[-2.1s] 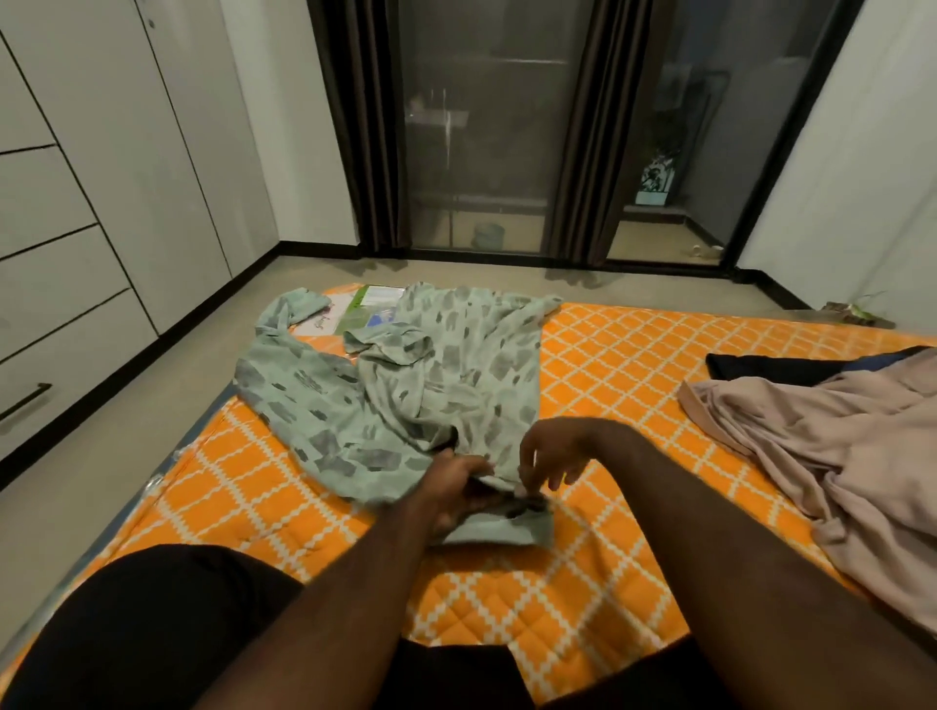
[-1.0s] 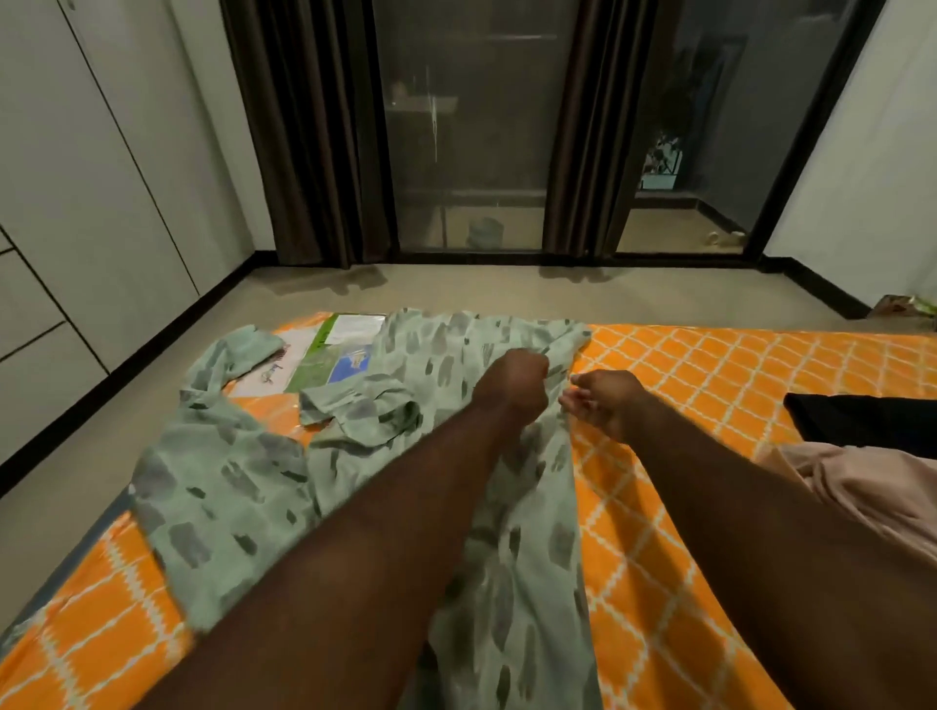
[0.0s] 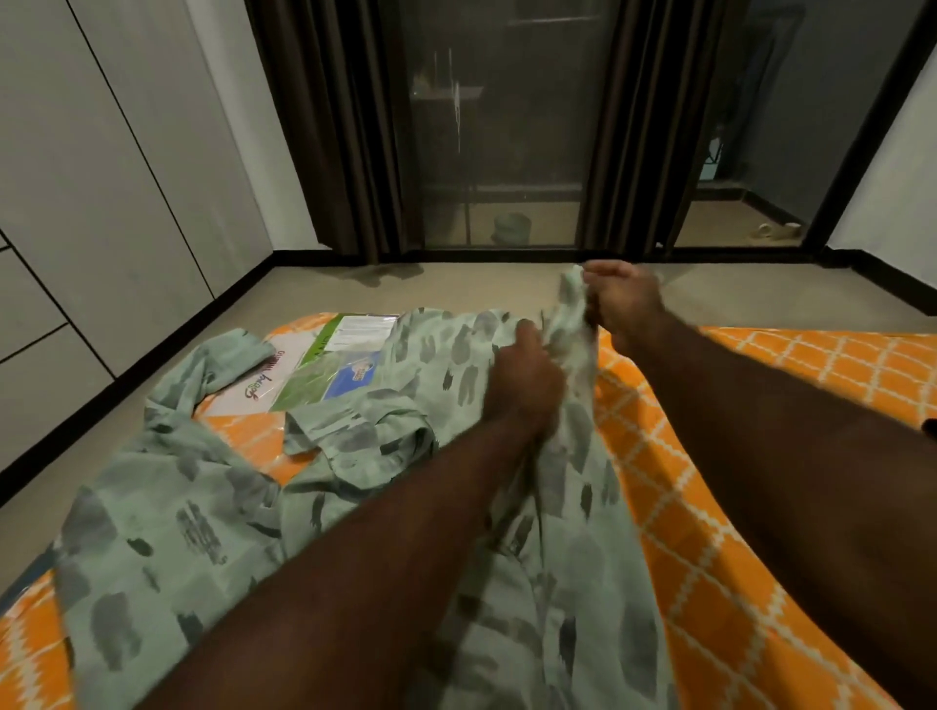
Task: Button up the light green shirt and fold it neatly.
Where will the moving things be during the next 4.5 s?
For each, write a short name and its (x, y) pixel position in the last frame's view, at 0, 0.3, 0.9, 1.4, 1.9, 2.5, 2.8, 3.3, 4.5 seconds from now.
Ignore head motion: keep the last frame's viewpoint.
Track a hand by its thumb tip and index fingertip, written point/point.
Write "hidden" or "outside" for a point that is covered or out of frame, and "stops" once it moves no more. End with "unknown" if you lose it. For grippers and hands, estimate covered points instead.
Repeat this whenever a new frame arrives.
light green patterned shirt: (439, 454) (473, 517) (461, 577) (368, 656) (384, 696) (380, 696) (381, 630) (364, 617) outside
left hand: (534, 356)/(536, 343) (494, 380)/(491, 410) (462, 588)/(431, 540) outside outside outside/(312, 694) (305, 592)/(326, 528) (299, 432)/(309, 414) (125, 148)/(226, 180)
right hand: (574, 284)/(579, 274) (552, 356)/(553, 348) (525, 703)/(535, 586) outside outside outside outside/(399, 697) (414, 639)/(398, 587) (489, 428)/(442, 369)

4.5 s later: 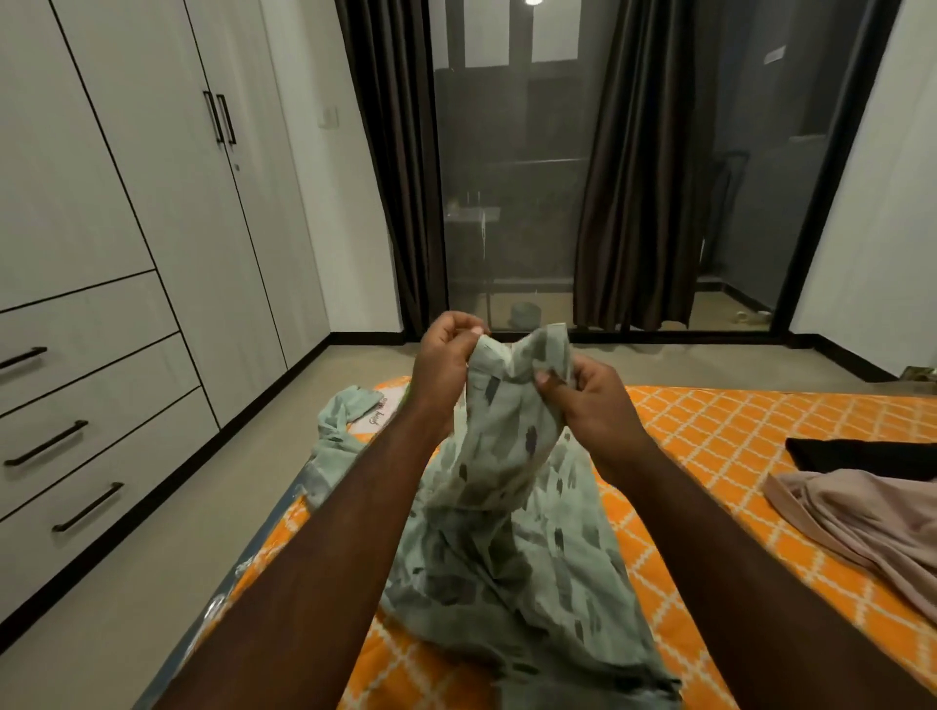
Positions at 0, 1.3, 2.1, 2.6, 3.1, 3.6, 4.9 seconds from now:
light green patterned shirt: (505, 505) (531, 508) (487, 464) (525, 506) (516, 501) (496, 504) (505, 516)
left hand: (474, 330)/(489, 334) (560, 498)/(549, 469) (545, 455)/(542, 486) (525, 487)/(522, 494) (532, 486)/(517, 497) (534, 532)/(510, 508) (437, 552)/(424, 501)
right hand: (537, 372)/(528, 366) (625, 270)/(617, 268) (569, 439)/(591, 430) (565, 528)/(593, 506) (599, 509)/(622, 510) (543, 599)/(539, 521) (548, 573)/(549, 533)

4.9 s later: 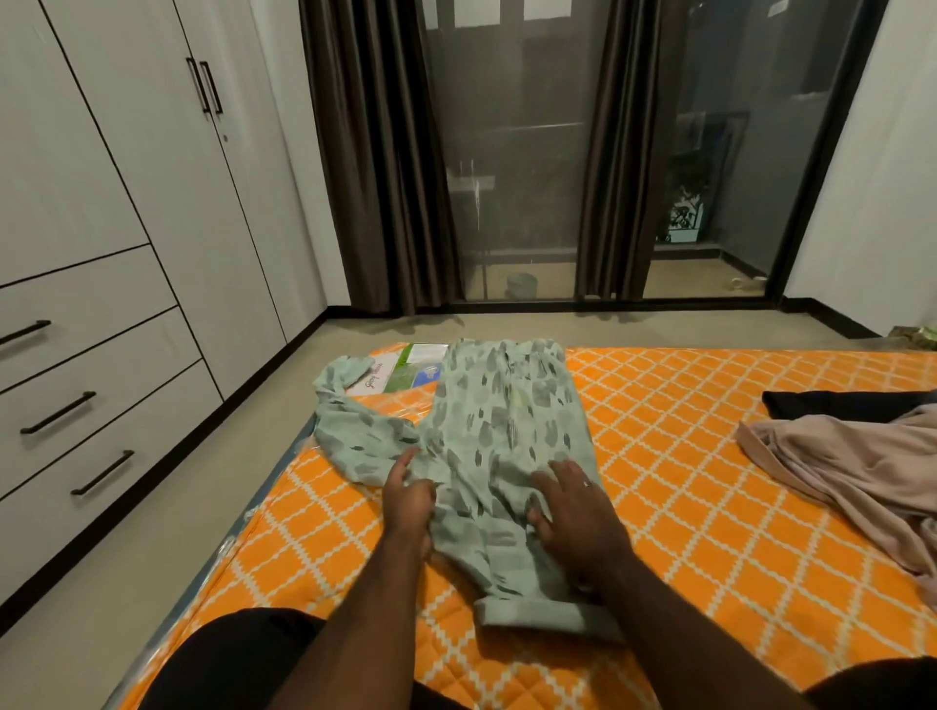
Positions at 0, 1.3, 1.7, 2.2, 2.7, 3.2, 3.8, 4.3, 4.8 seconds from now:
light green patterned shirt: (490, 461) (536, 475) (532, 474) (527, 464) (523, 438) (523, 440) (527, 448) (538, 448) (543, 455)
left hand: (428, 494)/(416, 450) (517, 604)/(551, 522) (542, 551)/(538, 512) (473, 458)/(471, 421) (436, 416)/(439, 413) (504, 385)/(494, 357) (512, 383)/(496, 371) (527, 408)/(520, 387) (542, 413)/(520, 405)
right hand: (529, 509)/(532, 476) (560, 611)/(536, 558) (566, 580)/(554, 570) (528, 445)/(519, 410) (482, 381)/(487, 390) (508, 360)/(508, 364) (495, 356)/(497, 358) (537, 364)/(540, 366) (538, 407)/(544, 411)

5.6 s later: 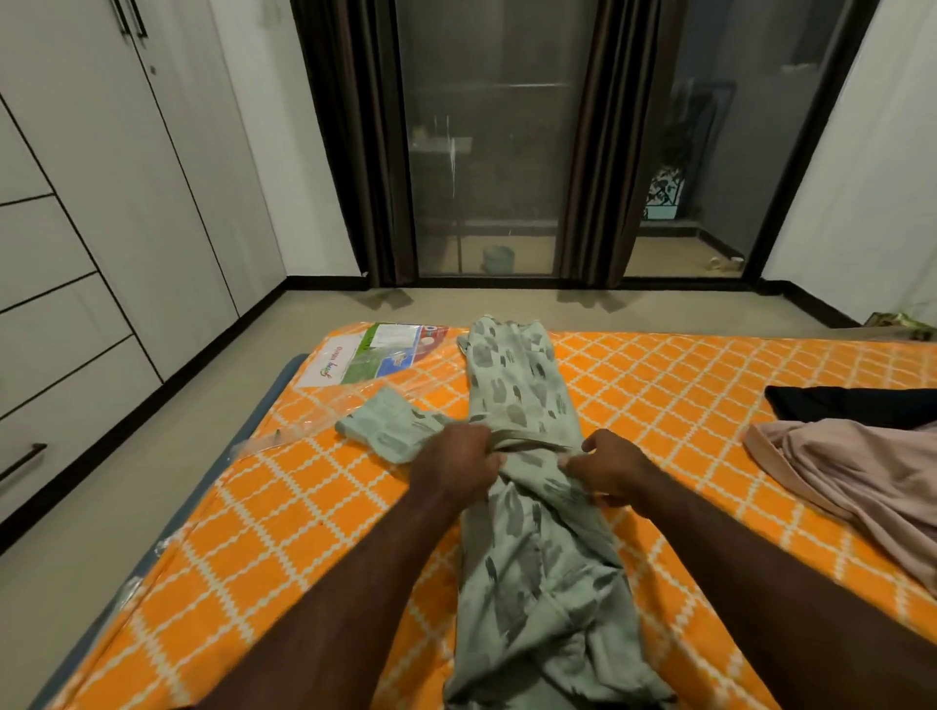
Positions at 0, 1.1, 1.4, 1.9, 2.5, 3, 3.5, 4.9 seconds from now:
light green patterned shirt: (530, 490) (547, 511) (540, 506) (529, 508) (517, 516) (517, 502) (522, 500) (523, 459)
left hand: (504, 454)/(487, 453) (550, 479)/(510, 436) (516, 456)/(488, 436) (470, 497)/(467, 491) (459, 474)/(445, 443) (472, 454)/(489, 457) (484, 430)/(459, 390) (492, 351)/(473, 321)
right hand: (560, 459)/(581, 458) (561, 409)/(565, 425) (566, 421)/(568, 443) (590, 503)/(579, 486) (473, 460)/(484, 442) (484, 425)/(484, 436) (496, 454)/(499, 454) (532, 354)/(532, 355)

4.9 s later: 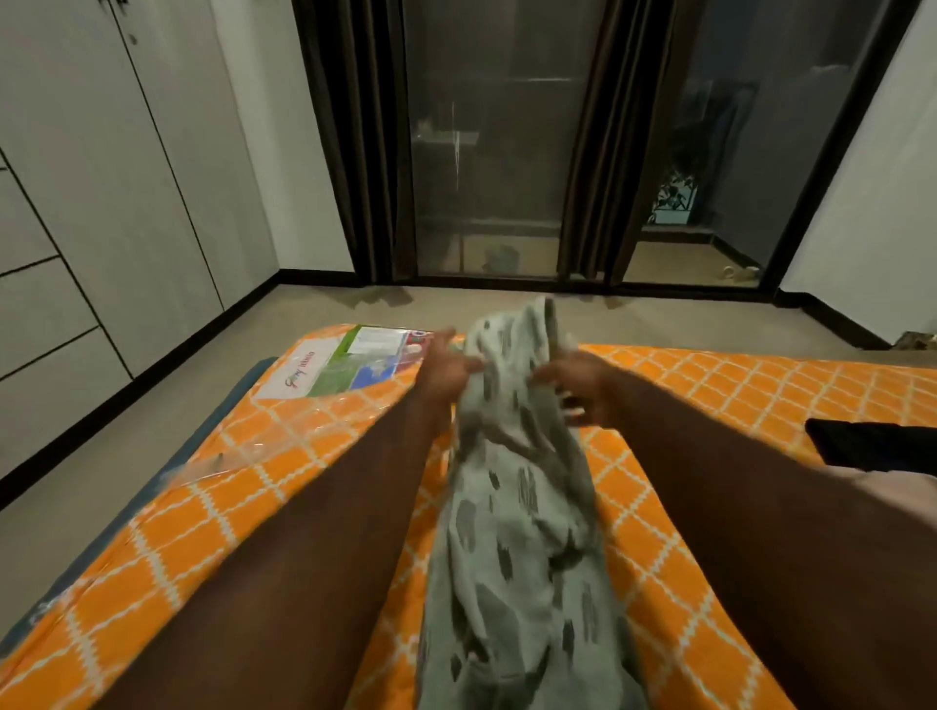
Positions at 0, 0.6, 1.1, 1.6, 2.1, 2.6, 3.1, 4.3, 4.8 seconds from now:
light green patterned shirt: (515, 505) (518, 539) (522, 598) (522, 584) (521, 530) (515, 454) (513, 465) (511, 481) (513, 480)
left hand: (484, 369)/(463, 331) (496, 538)/(475, 509) (482, 686)/(479, 581) (465, 701)/(471, 659) (469, 483)/(454, 451) (510, 381)/(495, 355) (507, 379)/(500, 350) (493, 368)/(488, 330) (485, 365)/(462, 362)
right hand: (532, 376)/(532, 376) (556, 526)/(582, 487) (523, 678)/(538, 582) (543, 688)/(534, 670) (566, 443)/(592, 426) (523, 338)/(539, 348) (544, 371)/(540, 354) (537, 390)/(541, 370) (551, 366)/(552, 388)

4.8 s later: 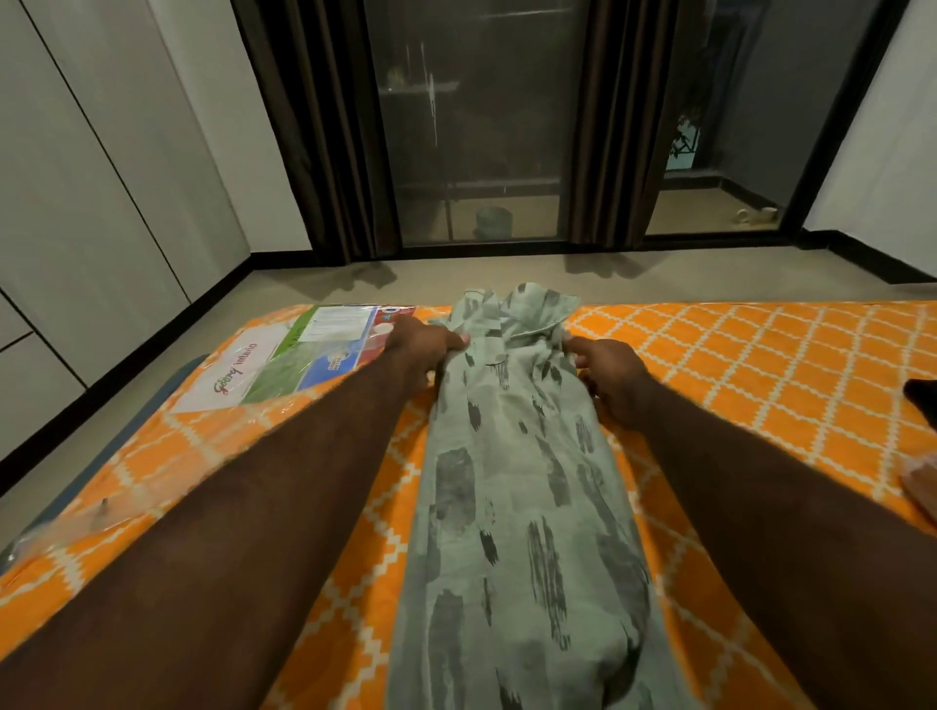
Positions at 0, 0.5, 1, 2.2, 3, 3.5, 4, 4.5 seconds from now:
light green patterned shirt: (520, 490) (521, 493) (522, 477) (533, 620) (543, 677) outside (532, 687) (543, 709)
left hand: (472, 343)/(444, 342) (474, 357)/(484, 344) (479, 340)/(464, 291) (495, 493)/(499, 450) (479, 633)/(496, 516) (477, 651)/(502, 556) (443, 523)/(410, 545) (474, 491)/(484, 479)
right hand: (560, 337)/(563, 366) (531, 357)/(529, 355) (544, 337)/(531, 308) (588, 516)/(563, 469) (613, 666)/(551, 540) outside/(533, 631) (564, 603)/(534, 508) (566, 588)/(541, 533)

